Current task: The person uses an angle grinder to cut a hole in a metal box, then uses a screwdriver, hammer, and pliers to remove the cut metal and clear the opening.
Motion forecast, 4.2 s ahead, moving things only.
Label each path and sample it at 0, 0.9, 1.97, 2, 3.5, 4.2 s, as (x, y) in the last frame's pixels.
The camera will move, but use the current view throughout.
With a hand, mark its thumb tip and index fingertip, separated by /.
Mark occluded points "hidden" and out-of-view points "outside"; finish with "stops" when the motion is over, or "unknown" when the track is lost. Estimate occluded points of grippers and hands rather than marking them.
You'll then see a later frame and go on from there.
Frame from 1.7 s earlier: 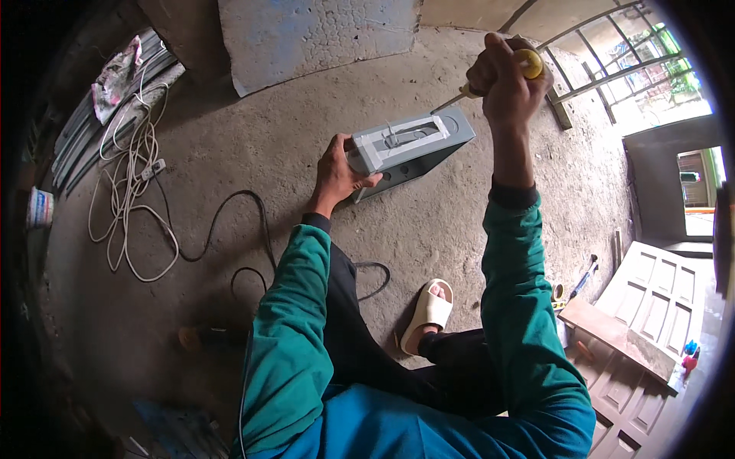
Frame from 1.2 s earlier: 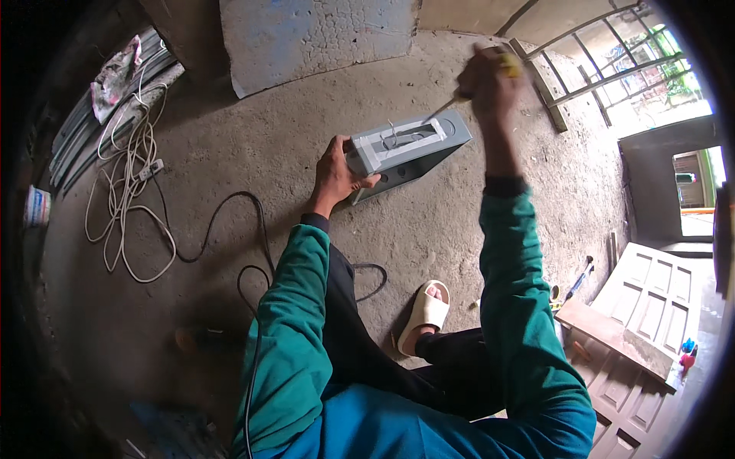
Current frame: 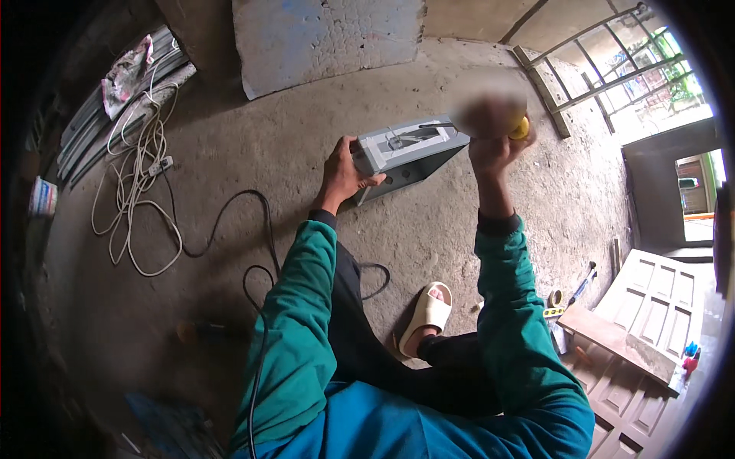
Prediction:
gray metal electrical box: (410, 154) (404, 154) (399, 148) (397, 149) (365, 159) (393, 155)
yellow and black screwdriver: (471, 126) (444, 113) (489, 335) (488, 332) (447, 333) (448, 337)
left hand: (384, 178)/(358, 141) (385, 177)/(357, 141) (354, 131)/(337, 117) (352, 126)/(337, 113) (314, 146)/(331, 122) (356, 146)/(350, 144)
right hand: (478, 98)/(474, 110) (465, 63)/(466, 76) (502, 347)/(495, 346) (498, 347)/(491, 344) (435, 355)/(442, 352) outside

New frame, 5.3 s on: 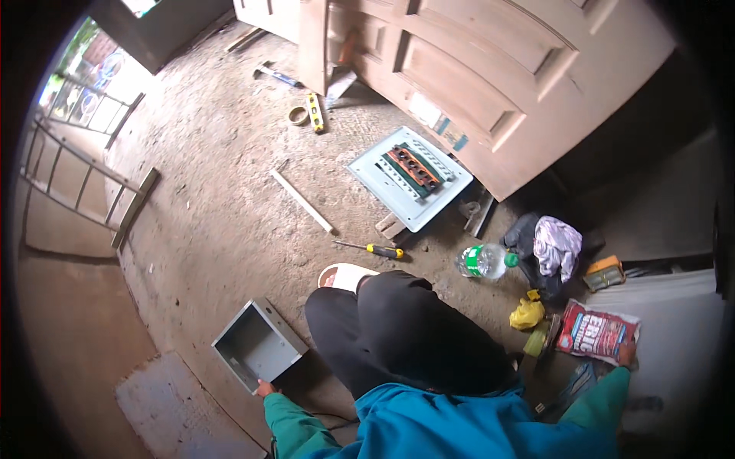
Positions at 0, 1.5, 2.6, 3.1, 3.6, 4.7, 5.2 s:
gray metal electrical box: (260, 345) (272, 336) (258, 346) stops
red and white printed plastic bag: (597, 334) (594, 131) (323, 201) (331, 206) (330, 194) (318, 167) (329, 93)
yellow and black pliers: hidden hidden (303, 195) (335, 187) (393, 175) (380, 256) (380, 256)
left hand: (255, 378)/(262, 384) (267, 374)/(264, 387) (283, 231)/(279, 240) (281, 231)/(286, 237) (277, 220)/(284, 222) (272, 247)/(258, 233) (227, 422)/(225, 420)

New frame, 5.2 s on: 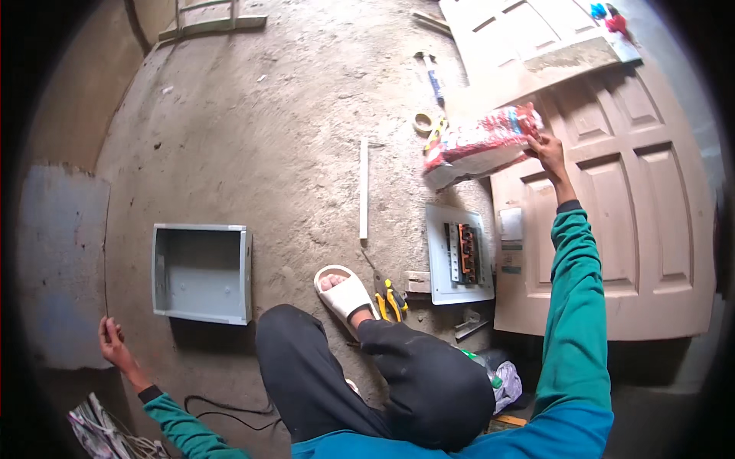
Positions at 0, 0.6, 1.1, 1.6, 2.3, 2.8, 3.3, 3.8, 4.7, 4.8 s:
gray metal electrical box: (202, 273) (202, 273) (202, 273) (202, 272) (211, 285) (226, 285) stops
red and white printed plastic bag: (482, 146) (493, 164) stops
yellow and black pliers: (390, 296) (390, 296) (390, 296) (395, 290) (224, 248) (223, 274) (217, 269) (209, 270) stops
left hand: (108, 318)/(106, 312) (154, 338)/(151, 337) (137, 319)/(139, 318) (195, 306)/(201, 321) (225, 323)/(213, 325) (192, 312)/(200, 317) stops
right hand: (527, 137)/(527, 139) (424, 313)/(425, 309) (417, 317)/(419, 313) (409, 307)/(413, 303) (231, 275)/(227, 267) (240, 283)/(234, 275) (235, 275)/(231, 268) (222, 281)/(220, 282) (222, 289)/(223, 289) (223, 292)/(226, 291)

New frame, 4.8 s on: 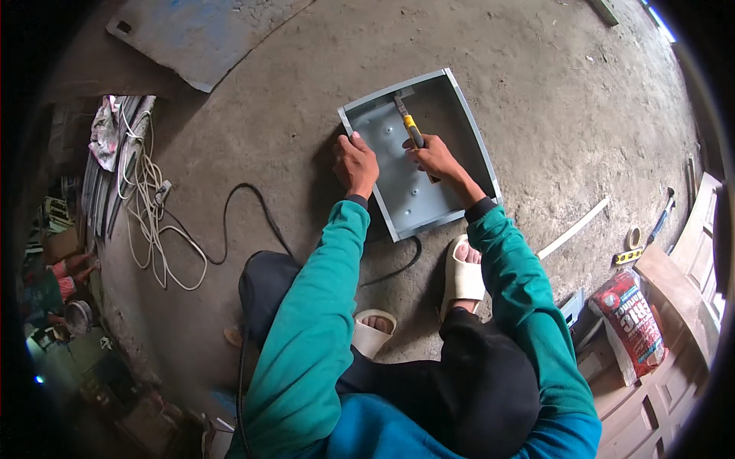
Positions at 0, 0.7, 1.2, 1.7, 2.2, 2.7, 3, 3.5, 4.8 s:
gray metal electrical box: (418, 154) (417, 154) (418, 153) (418, 154) (417, 152) (418, 155) (442, 157) (483, 188) (461, 224)
yellow and black pliers: (411, 127) (411, 126) (415, 128) (411, 131) (413, 133) (472, 171) (490, 203) (499, 250) (480, 284)
left hand: (357, 133)/(349, 141) (354, 134)/(349, 142) (356, 132)/(348, 139) (356, 133)/(350, 140) (361, 135)/(341, 138) (370, 150)/(365, 155) (409, 171)/(390, 131) (404, 215)/(416, 159) (400, 204)/(400, 158)
right hand: (408, 152)/(409, 154) (404, 148)/(416, 160) (410, 151)/(411, 146) (405, 152)/(418, 161) (407, 160)/(408, 158) (464, 206)/(468, 195) (479, 233)/(491, 208) (487, 272)/(488, 256) (479, 305)/(475, 273)

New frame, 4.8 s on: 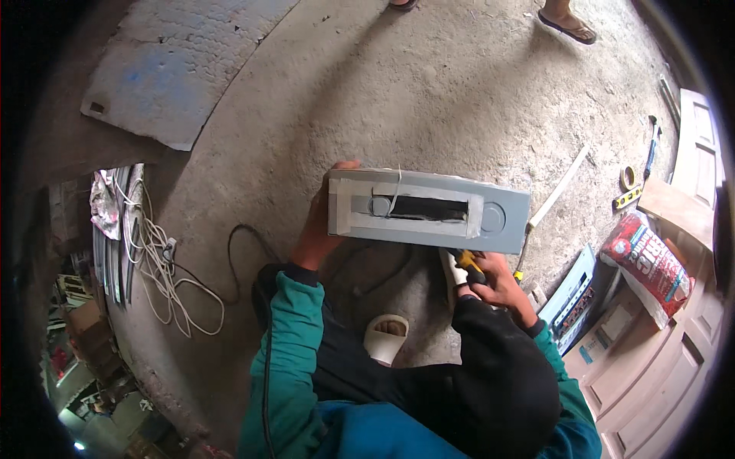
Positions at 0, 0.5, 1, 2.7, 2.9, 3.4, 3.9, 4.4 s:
gray metal electrical box: (427, 211) (427, 235) (417, 195) (392, 151) (385, 169) stops
yellow and black pliers: (469, 264) (509, 301) (515, 269) (497, 129) (405, 164) (377, 150) (373, 141) (373, 134)
left hand: (368, 208)/(355, 167) (366, 238)/(346, 197) (365, 206)/(355, 176) (344, 177)/(354, 171) (326, 176)/(329, 181) (320, 169)/(327, 197) stops
right hand: (477, 285)/(464, 256) (512, 311)/(509, 288) (504, 287)/(508, 278) (504, 172)/(492, 156) (415, 186)/(412, 180) (381, 169)/(377, 163) (366, 143)/(374, 153) (372, 143)/(376, 148)

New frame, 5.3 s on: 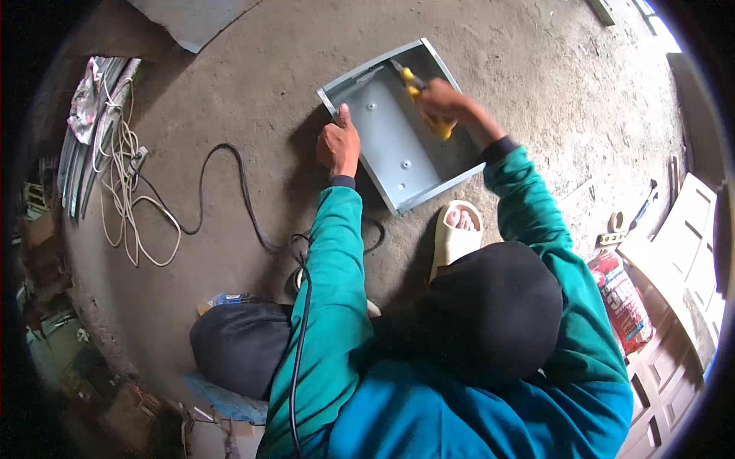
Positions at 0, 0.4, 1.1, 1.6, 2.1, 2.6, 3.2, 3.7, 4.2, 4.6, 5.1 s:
yellow and black pliers: (417, 91) (412, 96) (408, 103) (401, 99) (405, 101) (402, 99) (409, 84) (411, 89) (409, 102) stops
right hand: (418, 103)/(427, 108) (415, 118)/(424, 119) (407, 124)/(418, 124) (407, 123)/(412, 120) (413, 126)/(419, 123) (411, 124)/(416, 127) (411, 94)/(418, 97) (408, 95)/(422, 104) (414, 127)/(419, 129) (411, 130)/(416, 131) (418, 129)/(426, 134)

